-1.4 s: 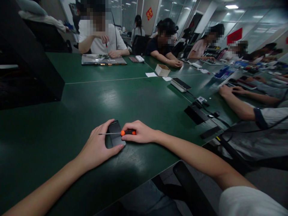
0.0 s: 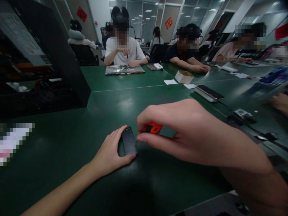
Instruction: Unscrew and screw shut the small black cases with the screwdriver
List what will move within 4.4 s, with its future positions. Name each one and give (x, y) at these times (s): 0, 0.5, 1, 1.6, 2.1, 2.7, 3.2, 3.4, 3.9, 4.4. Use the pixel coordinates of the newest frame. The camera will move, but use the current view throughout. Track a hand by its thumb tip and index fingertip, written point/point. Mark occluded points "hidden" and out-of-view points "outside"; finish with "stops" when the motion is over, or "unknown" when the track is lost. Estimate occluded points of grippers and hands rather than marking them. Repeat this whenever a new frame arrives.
orange and black screwdriver: (145, 130) (139, 132) (138, 139) (131, 133) (137, 139) (127, 128) (126, 129) (126, 124) (123, 131) (123, 129)
right hand: (140, 138)/(143, 137) (135, 131)/(137, 130) (138, 142)/(137, 144) (135, 141)/(133, 144) (140, 141)/(131, 144) (129, 125)/(126, 129) (129, 124)/(125, 128) (121, 126)/(119, 130) (123, 130)/(111, 131) (120, 133)/(115, 135)

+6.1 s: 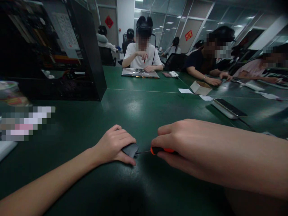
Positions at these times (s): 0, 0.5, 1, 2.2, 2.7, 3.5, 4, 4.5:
orange and black screwdriver: (154, 151) (153, 150) (154, 149) (154, 149) (153, 149) (162, 157) (161, 151) (164, 152)
left hand: (136, 169)/(134, 144) (137, 168)/(135, 144) (138, 167)/(134, 145) (138, 168)/(134, 145) (138, 167)/(135, 145) (139, 171)/(135, 145) (138, 160)/(134, 141) (139, 157)/(136, 142)
right hand: (161, 152)/(161, 161) (161, 151)/(160, 159) (161, 151)/(163, 160) (162, 151)/(162, 159) (160, 151)/(158, 158) (167, 160)/(160, 162) (164, 156)/(156, 149) (168, 157)/(160, 149)

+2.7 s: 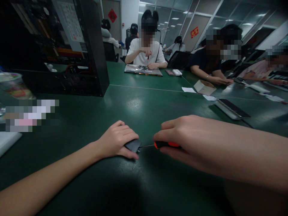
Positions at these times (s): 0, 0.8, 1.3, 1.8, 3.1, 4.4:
orange and black screwdriver: (157, 145) (164, 152) (163, 146) (165, 148) (170, 148) (161, 143)
black case with green circuit board: (132, 146) (132, 146) (131, 142) (131, 142) (134, 146) (135, 138)
flat black case lid: (133, 145) (133, 144) (132, 140) (132, 139) (134, 144) (136, 135)
left hand: (140, 162)/(137, 140) (141, 165)/(137, 141) (141, 155)/(137, 136) (141, 152)/(138, 137) (143, 162)/(140, 141) (139, 142)/(139, 124)
right hand: (164, 146)/(161, 153) (171, 155)/(162, 157) (166, 152)/(158, 145) (170, 153)/(163, 146) (175, 154)/(167, 145) (162, 148)/(158, 146)

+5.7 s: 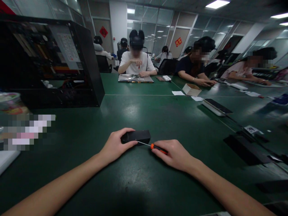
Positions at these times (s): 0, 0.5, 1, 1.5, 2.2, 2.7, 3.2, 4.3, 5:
orange and black screwdriver: (153, 146) (150, 146) (155, 138) (155, 135) stops
black case with green circuit board: (136, 139) (137, 140) (136, 140) (136, 140) (184, 107) (217, 121) (220, 122) stops
flat black case lid: (136, 135) (136, 137) (127, 128) (125, 131) (125, 131) (131, 135) (140, 140) (221, 115) (220, 117)
left hand: (137, 142)/(135, 132) (137, 143)/(137, 133) (126, 125)/(125, 132) (123, 128)/(123, 131) (123, 127)/(123, 127) (130, 132)/(131, 130) (136, 140)/(135, 138) (134, 140)/(137, 141) (134, 142)/(138, 145)
right hand: (153, 151)/(154, 152) (151, 152)/(151, 151) (155, 142)/(155, 141) (152, 139)/(152, 131) (181, 111)/(186, 106) (214, 121)/(221, 123) (149, 137)/(143, 132) (217, 117)/(220, 117) (219, 118)/(220, 117)

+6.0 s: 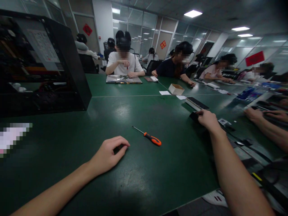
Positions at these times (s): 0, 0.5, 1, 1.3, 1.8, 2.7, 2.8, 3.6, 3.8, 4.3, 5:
orange and black screwdriver: (146, 135) (146, 135) (146, 135) (146, 135) (146, 135) (140, 145) (140, 145) (142, 128) (140, 127) (146, 130) (137, 132)
flat black case lid: (197, 114) (202, 116) stops
small black case: (221, 139) (221, 139) (210, 133) (201, 130) (125, 143) (129, 140) (129, 140) (126, 140) stops
left hand: (127, 146)/(130, 148) (126, 146)/(130, 148) (127, 146)/(130, 148) (127, 147)/(131, 148) (127, 143)/(129, 134) (129, 148)/(126, 127) (129, 149)/(126, 128) stops
right hand: (194, 116)/(197, 114) (206, 123)/(211, 126) (198, 125)/(206, 129) (193, 128)/(199, 129) (128, 152)/(130, 145) (135, 154)/(134, 144) (135, 154)/(134, 144) (143, 131)/(137, 126) (142, 130)/(140, 125) (151, 122)/(154, 115) (132, 130)/(136, 131)

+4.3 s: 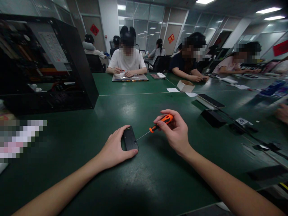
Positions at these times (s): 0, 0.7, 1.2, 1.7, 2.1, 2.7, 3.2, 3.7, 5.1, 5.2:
orange and black screwdriver: (152, 129) (142, 132) (138, 128) (142, 138) (143, 131) (146, 125) (146, 120) (143, 126) (139, 135) (140, 132)
small black case: (130, 140) (130, 140) (130, 141) (132, 145) (132, 144) (135, 145) (134, 143) (137, 144) stops
left hand: (137, 150)/(131, 126) (136, 149)/(131, 126) (135, 152)/(129, 126) (134, 157)/(132, 135) (134, 148)/(130, 135) (133, 147)/(135, 138) (133, 146)/(134, 138) (134, 148)/(136, 138) stops
right hand: (157, 121)/(161, 113) (137, 130)/(141, 131) (136, 128)/(137, 128) (140, 142)/(132, 141) (140, 134)/(139, 135) (146, 125)/(138, 127) (143, 123)/(140, 123) (143, 123)/(141, 128) (140, 133)/(133, 137) (139, 133)/(135, 135)

